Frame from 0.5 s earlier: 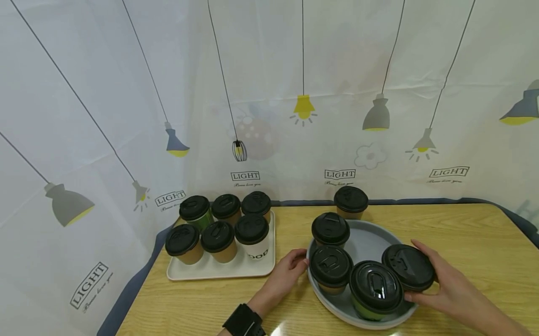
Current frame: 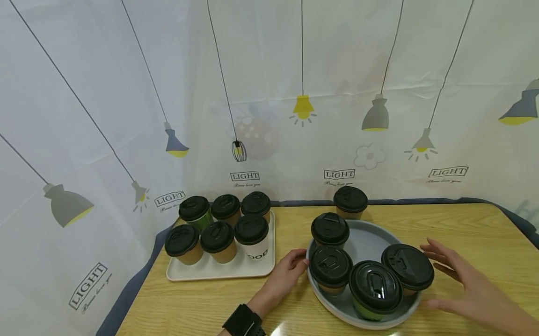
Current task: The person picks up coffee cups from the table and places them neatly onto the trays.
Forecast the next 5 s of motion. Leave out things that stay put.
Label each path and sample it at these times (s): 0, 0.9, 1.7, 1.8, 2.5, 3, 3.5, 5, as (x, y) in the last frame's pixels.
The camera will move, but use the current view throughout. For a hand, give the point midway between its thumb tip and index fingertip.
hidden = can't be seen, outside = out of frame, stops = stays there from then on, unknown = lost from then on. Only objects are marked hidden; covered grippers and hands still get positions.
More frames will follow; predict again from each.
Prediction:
brown paper coffee cup with black lid: (350, 204) (350, 204) (350, 204) (350, 204) (350, 202) (366, 198) (375, 219) (368, 231)
right hand: (417, 260) (411, 225) (362, 197) (356, 197) (343, 199) (358, 193) (365, 212) unknown

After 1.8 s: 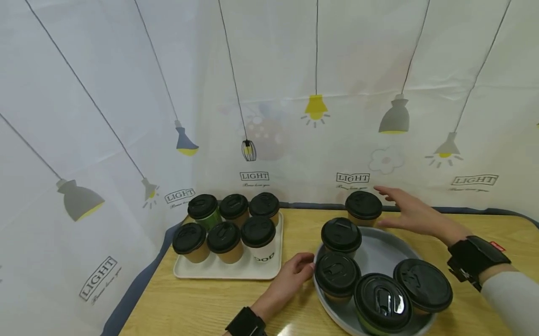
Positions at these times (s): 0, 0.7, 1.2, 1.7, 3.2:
brown paper coffee cup with black lid: (363, 210) (363, 208) (381, 204) (390, 228) (382, 240)
right hand: (370, 203) (356, 204) (372, 198) (378, 220) unknown

